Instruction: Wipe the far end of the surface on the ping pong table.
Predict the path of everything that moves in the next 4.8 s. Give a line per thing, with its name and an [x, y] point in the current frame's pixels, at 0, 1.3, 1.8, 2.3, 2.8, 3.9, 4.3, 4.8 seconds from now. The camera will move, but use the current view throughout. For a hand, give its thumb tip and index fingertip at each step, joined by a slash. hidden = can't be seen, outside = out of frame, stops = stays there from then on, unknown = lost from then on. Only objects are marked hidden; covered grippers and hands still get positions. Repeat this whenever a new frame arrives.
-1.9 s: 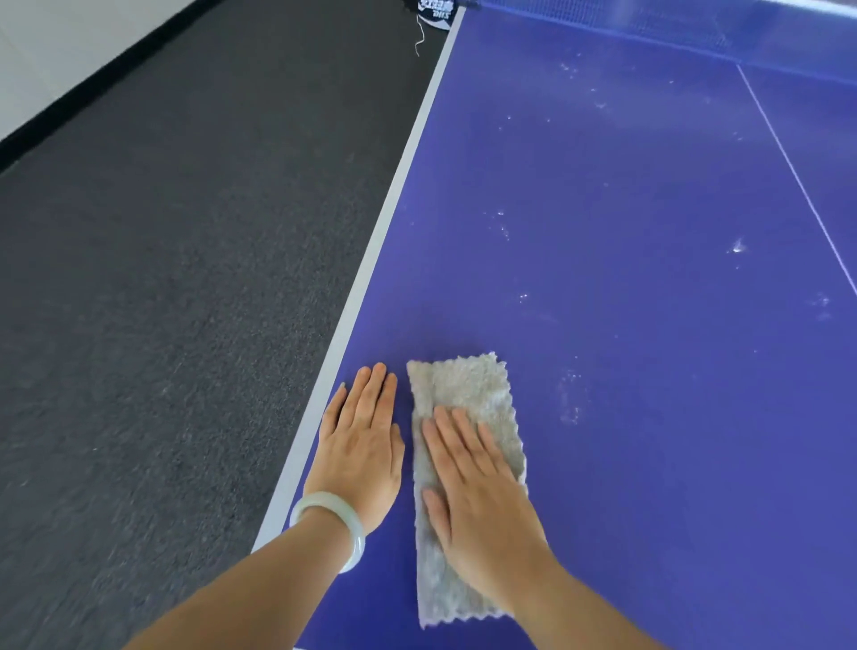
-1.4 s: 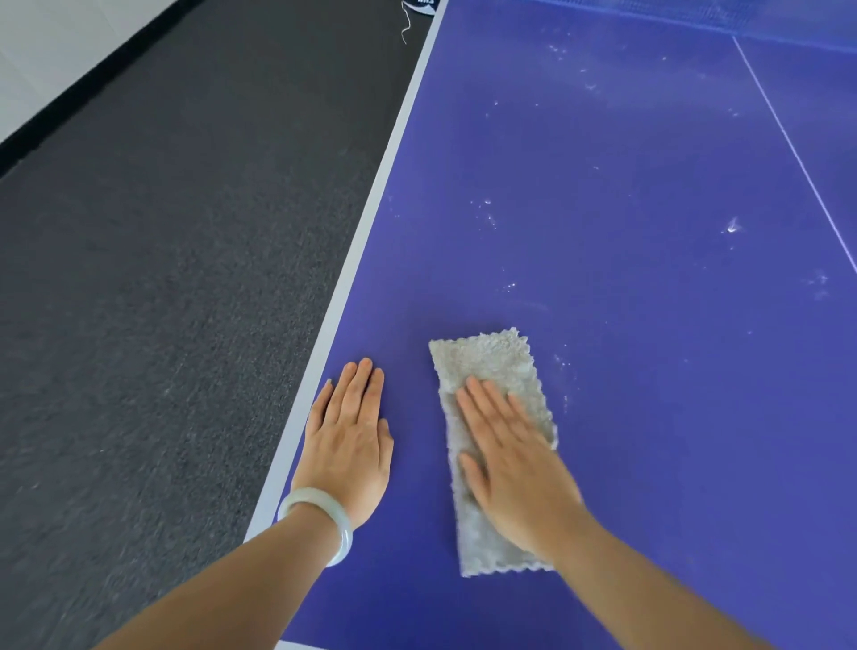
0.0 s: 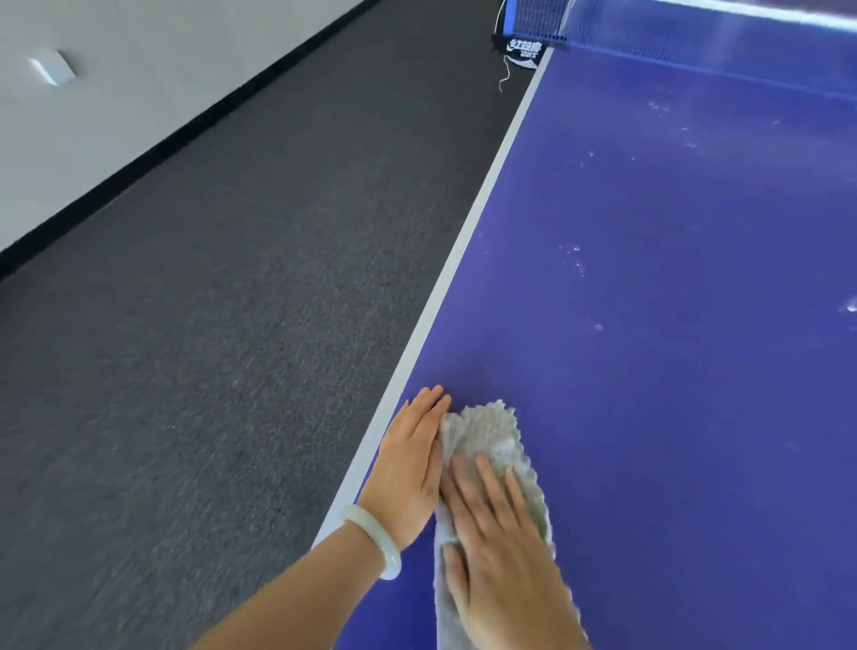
gray scalloped cleaning cloth: [498, 536] [463, 488] [549, 415] [571, 406] [582, 424] [672, 509] [776, 461] [821, 452]
left hand: [431, 432]/[449, 392] [364, 435]/[367, 458] [390, 440]/[362, 411] [517, 382]/[510, 337] [523, 382]/[505, 339] [524, 387]/[500, 349] [532, 390]/[503, 347] [737, 424]/[714, 373]
right hand: [453, 540]/[444, 479] [421, 486]/[427, 427] [518, 399]/[525, 354] [539, 391]/[536, 348] [551, 408]/[560, 366] [635, 506]/[625, 451] [745, 440]/[756, 397] [786, 438]/[783, 389]

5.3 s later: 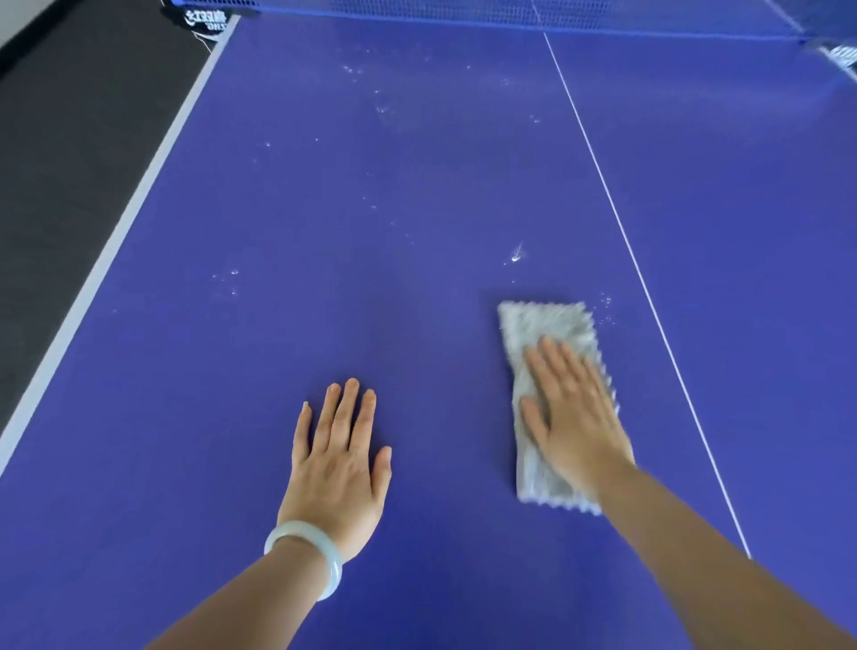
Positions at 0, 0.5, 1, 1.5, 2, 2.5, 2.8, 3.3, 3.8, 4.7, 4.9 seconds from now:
gray scalloped cleaning cloth: [565, 403] [522, 378] [567, 415] [625, 482] [600, 415] [615, 396] [600, 315] [571, 273] [561, 268] [642, 435] [618, 342]
left hand: [379, 446]/[362, 400] [378, 447]/[361, 400] [379, 445]/[360, 400] [380, 445]/[361, 402] [387, 438]/[357, 406] [457, 364]/[414, 358] [446, 375]/[413, 359] stops
right hand: [528, 392]/[535, 342] [486, 369]/[494, 320] [532, 405]/[544, 352] [586, 470]/[602, 413] [569, 385]/[610, 349] [592, 365]/[657, 341] [578, 290]/[618, 264] [553, 247]/[566, 219] [535, 248]/[552, 221] [610, 417]/[612, 377] [591, 319]/[604, 287]

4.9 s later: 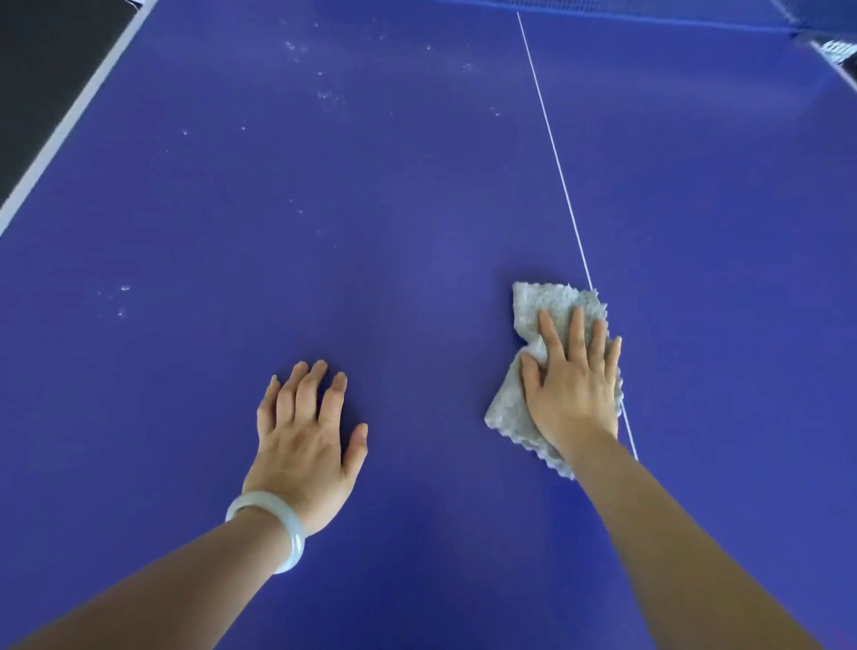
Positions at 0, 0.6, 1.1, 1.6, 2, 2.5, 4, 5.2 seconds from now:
gray scalloped cleaning cloth: [561, 377] [479, 571] [397, 432] [227, 524] [330, 507] [131, 533] outside [219, 276]
left hand: [359, 425]/[332, 390] [359, 421]/[337, 374] [296, 434]/[301, 375] [64, 569]/[19, 493] [75, 581]/[28, 494] outside outside [94, 242]/[108, 182]
right hand: [532, 351]/[551, 312] [439, 550]/[451, 503] [364, 408]/[387, 354] [191, 499]/[228, 425] [299, 474]/[358, 422] [91, 506]/[141, 436] outside/[58, 492] [205, 246]/[256, 232]

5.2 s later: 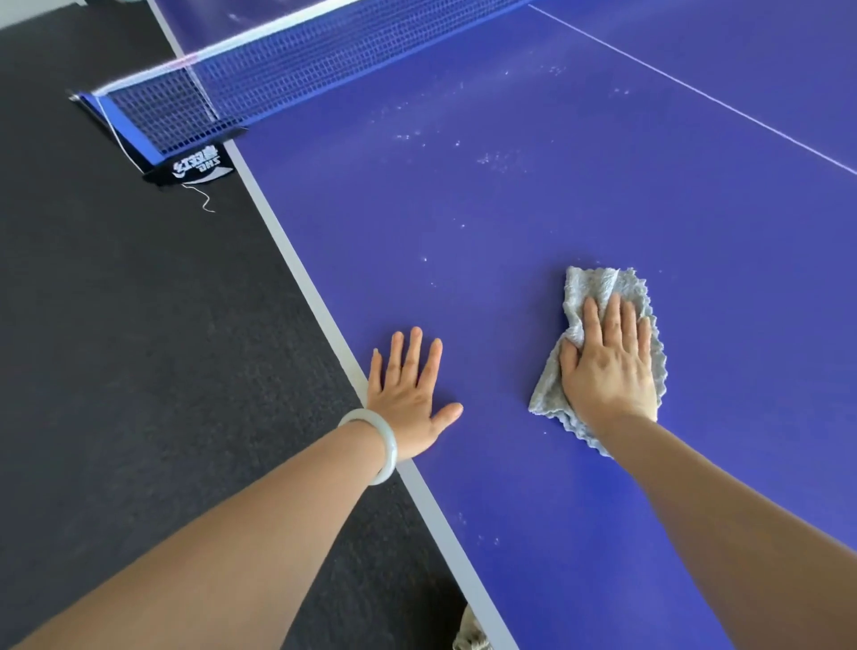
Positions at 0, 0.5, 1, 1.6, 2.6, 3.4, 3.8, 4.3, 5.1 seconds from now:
gray scalloped cleaning cloth: [603, 357] [579, 470] [619, 581] [607, 581] [420, 358] [396, 281] [516, 361] [483, 353] [725, 366]
left hand: [455, 400]/[432, 338] [449, 398]/[431, 339] [442, 394]/[433, 338] [398, 346]/[417, 302] [380, 329]/[408, 287] [368, 253]/[379, 217] [368, 260]/[382, 218] [364, 256]/[380, 213] [493, 331]/[528, 251]
right hand: [572, 338]/[594, 301] [555, 442]/[584, 396] [591, 552]/[612, 500] [588, 542]/[640, 514] [413, 330]/[470, 314] [380, 260]/[408, 231] [505, 329]/[562, 331] [468, 326]/[500, 297] [692, 332]/[743, 310]

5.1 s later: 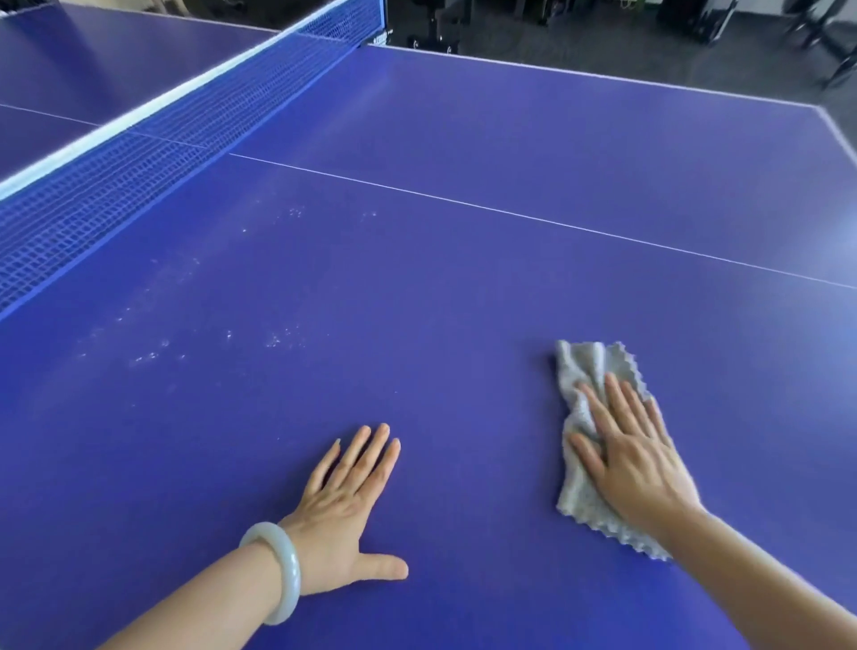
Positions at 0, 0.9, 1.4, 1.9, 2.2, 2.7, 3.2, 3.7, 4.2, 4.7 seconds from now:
gray scalloped cleaning cloth: [619, 446] [521, 374] [641, 381] [755, 379] [542, 352] [548, 260] [536, 277] [506, 313] [488, 314] [482, 338]
left hand: [410, 563]/[389, 436] [415, 556]/[386, 429] [493, 448]/[479, 338] [502, 438]/[485, 328] [505, 440]/[486, 328] [503, 439]/[487, 327] [504, 439]/[489, 328] [491, 378]/[486, 369] [505, 321]/[494, 293] [478, 388]/[500, 366]
right hand: [578, 431]/[592, 382] [499, 357]/[531, 327] [611, 355]/[648, 329] [722, 356]/[745, 330] [515, 346]/[512, 317] [528, 245]/[537, 227] [512, 265]/[523, 242] [567, 327]/[583, 298] [543, 327]/[579, 296] [544, 331]/[580, 299]

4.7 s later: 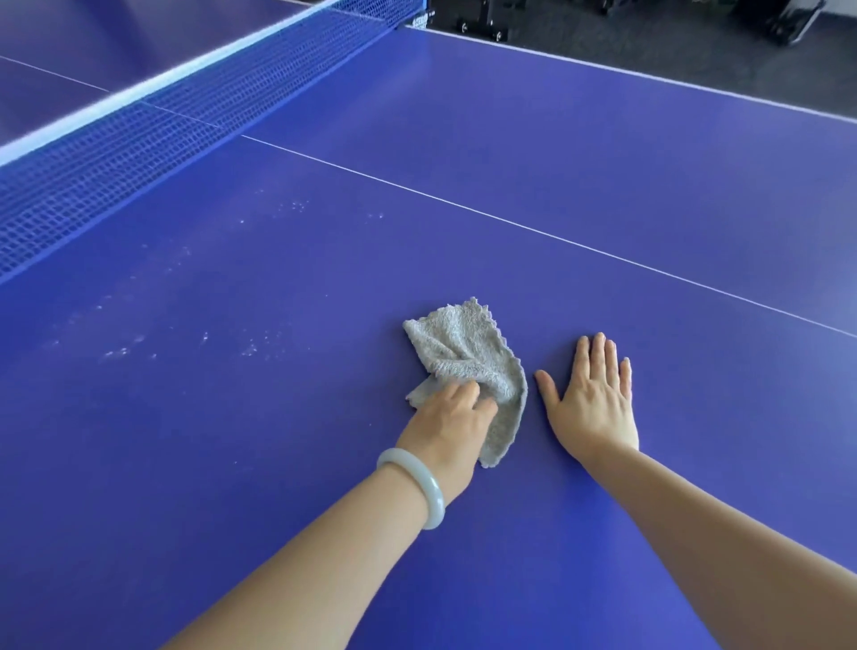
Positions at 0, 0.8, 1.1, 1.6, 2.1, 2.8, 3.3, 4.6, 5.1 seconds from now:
gray scalloped cleaning cloth: [471, 377] [347, 508] [342, 476] [266, 617] [209, 537] [75, 539] [200, 643] outside outside
left hand: [459, 434]/[488, 410] [368, 506]/[357, 451] [371, 461]/[348, 408] [301, 602]/[282, 532] [233, 526]/[237, 464] [95, 530]/[104, 477] [237, 646]/[205, 574] outside outside
right hand: [547, 371]/[593, 338] [459, 389]/[475, 344] [456, 390]/[474, 346] [457, 391]/[474, 347] [350, 417]/[386, 373] [334, 423]/[382, 374] [259, 438]/[294, 381] [245, 453]/[275, 398] [128, 451]/[176, 402]

